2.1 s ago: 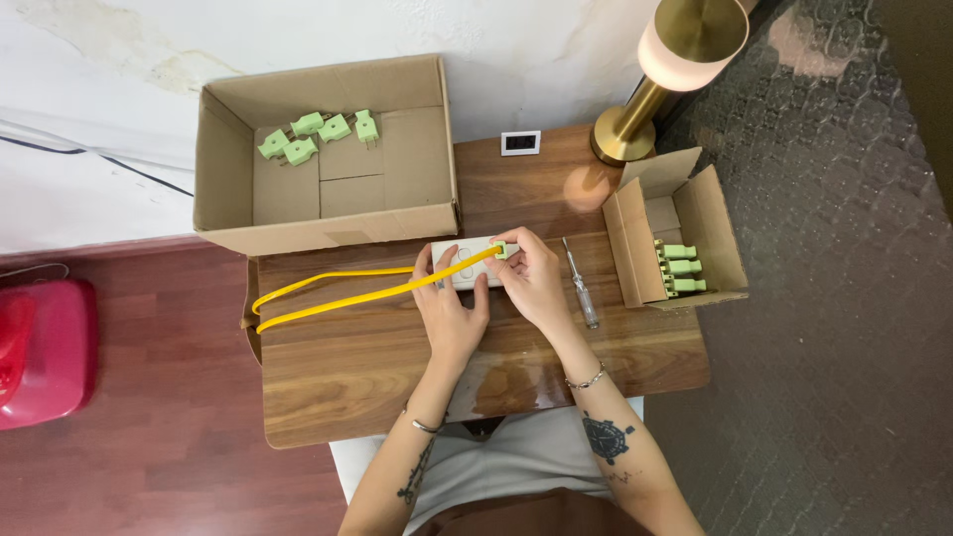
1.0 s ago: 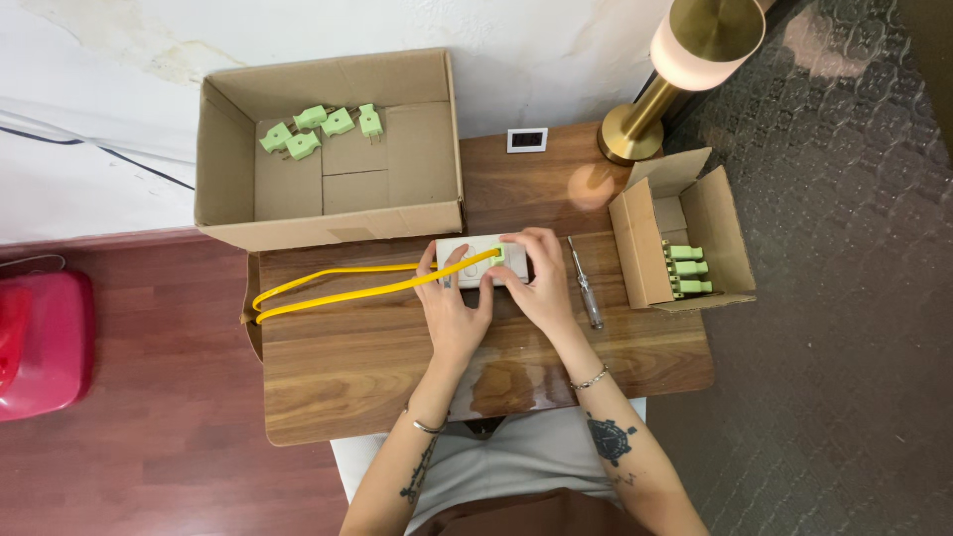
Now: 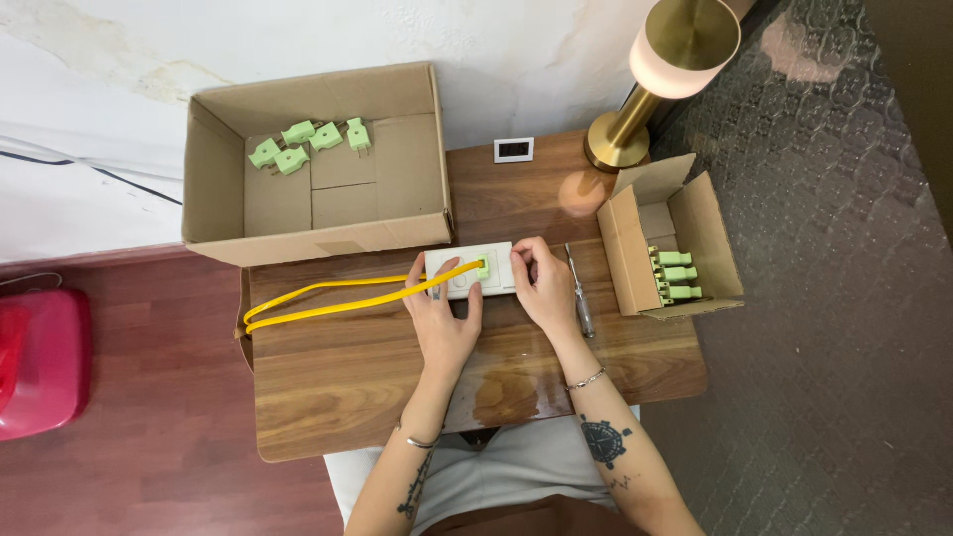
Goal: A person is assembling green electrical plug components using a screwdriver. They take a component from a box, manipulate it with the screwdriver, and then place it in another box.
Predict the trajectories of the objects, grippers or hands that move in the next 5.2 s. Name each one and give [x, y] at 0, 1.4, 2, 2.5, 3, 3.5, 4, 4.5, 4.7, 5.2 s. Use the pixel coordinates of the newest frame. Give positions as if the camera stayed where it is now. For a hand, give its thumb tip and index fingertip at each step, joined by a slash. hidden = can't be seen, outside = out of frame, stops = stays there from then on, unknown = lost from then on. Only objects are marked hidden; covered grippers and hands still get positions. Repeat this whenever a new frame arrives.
left hand: [477, 283]/[457, 256] [476, 284]/[455, 257] [473, 285]/[453, 260] [458, 277]/[435, 255] [455, 275]/[435, 255] [456, 276]/[439, 256] [449, 279]/[440, 258] [463, 279]/[446, 259] [480, 286]/[454, 257] [482, 285]/[455, 257]

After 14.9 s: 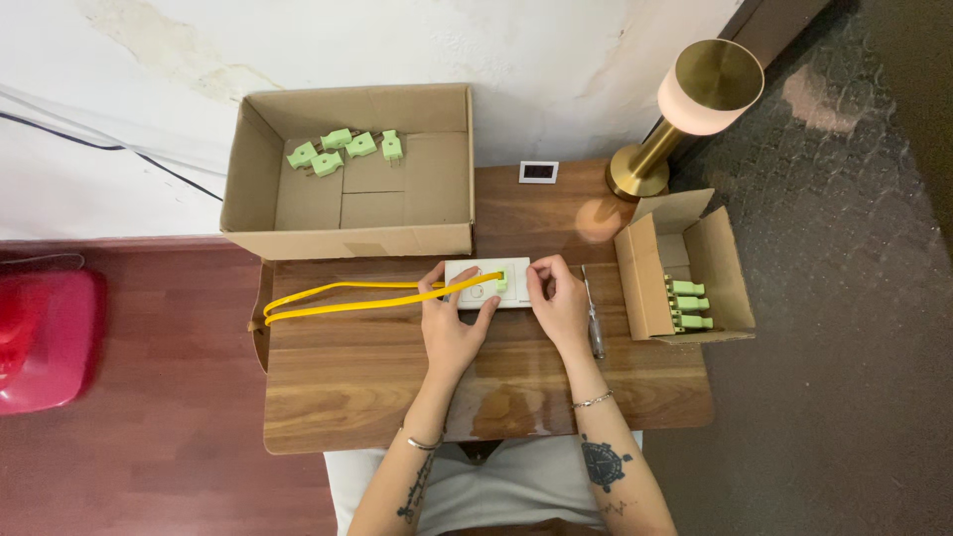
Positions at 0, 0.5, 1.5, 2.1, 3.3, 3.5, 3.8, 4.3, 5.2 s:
left hand: [498, 299]/[476, 268] [498, 299]/[476, 268] [498, 299]/[476, 268] [495, 297]/[476, 269] [496, 294]/[480, 268] [497, 294]/[480, 269] [497, 294]/[483, 269] [480, 290]/[468, 262] [479, 288]/[461, 267]

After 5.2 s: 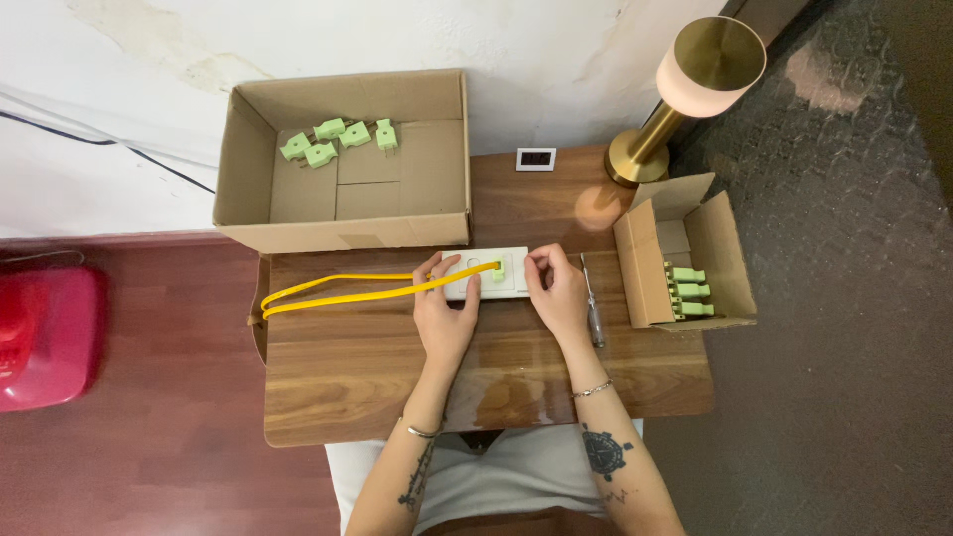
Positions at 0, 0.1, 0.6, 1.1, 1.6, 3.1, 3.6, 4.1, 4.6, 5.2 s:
left hand: [477, 279]/[459, 258] [476, 277]/[458, 256] [478, 276]/[460, 253] [478, 277]/[462, 248] [482, 277]/[466, 251] [503, 294]/[473, 251] stops
right hand: [529, 264]/[532, 260] [529, 263]/[532, 261] [529, 264]/[532, 260] [529, 264]/[532, 260] [530, 264]/[533, 261] [495, 276]/[499, 254] stops

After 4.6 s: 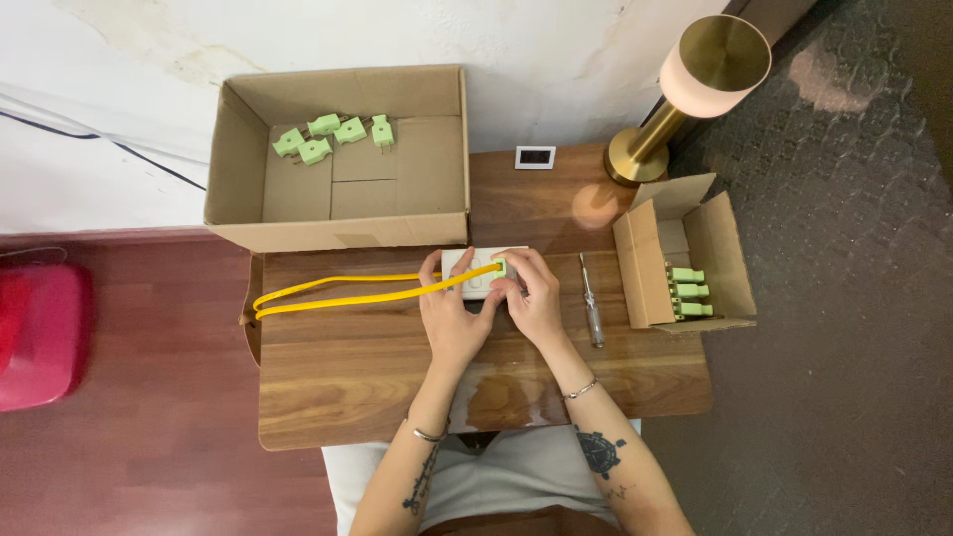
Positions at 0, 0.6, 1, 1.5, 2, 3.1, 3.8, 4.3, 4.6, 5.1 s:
green plug with yellow cable: [500, 268] [503, 267] [503, 268] [510, 270] [513, 270] [537, 335] stops
clear-handled screwdriver: [591, 305] [591, 305] [591, 305] [591, 305] [591, 305] [591, 305] [591, 305] [597, 328] [589, 329] [571, 319]
left hand: [505, 292]/[472, 250] [506, 292]/[472, 250] [507, 291]/[474, 249] [509, 292]/[474, 249] [503, 296]/[470, 272] [534, 347]/[537, 327] [545, 346]/[533, 325] stops
right hand: [490, 277]/[495, 258] [493, 275]/[498, 257] [494, 275]/[499, 257] [505, 272]/[506, 257] [507, 272]/[511, 257] [541, 348]/[536, 317] [584, 323]/[602, 323] [584, 332]/[600, 329] [576, 330]/[589, 325] [557, 319]/[572, 313]

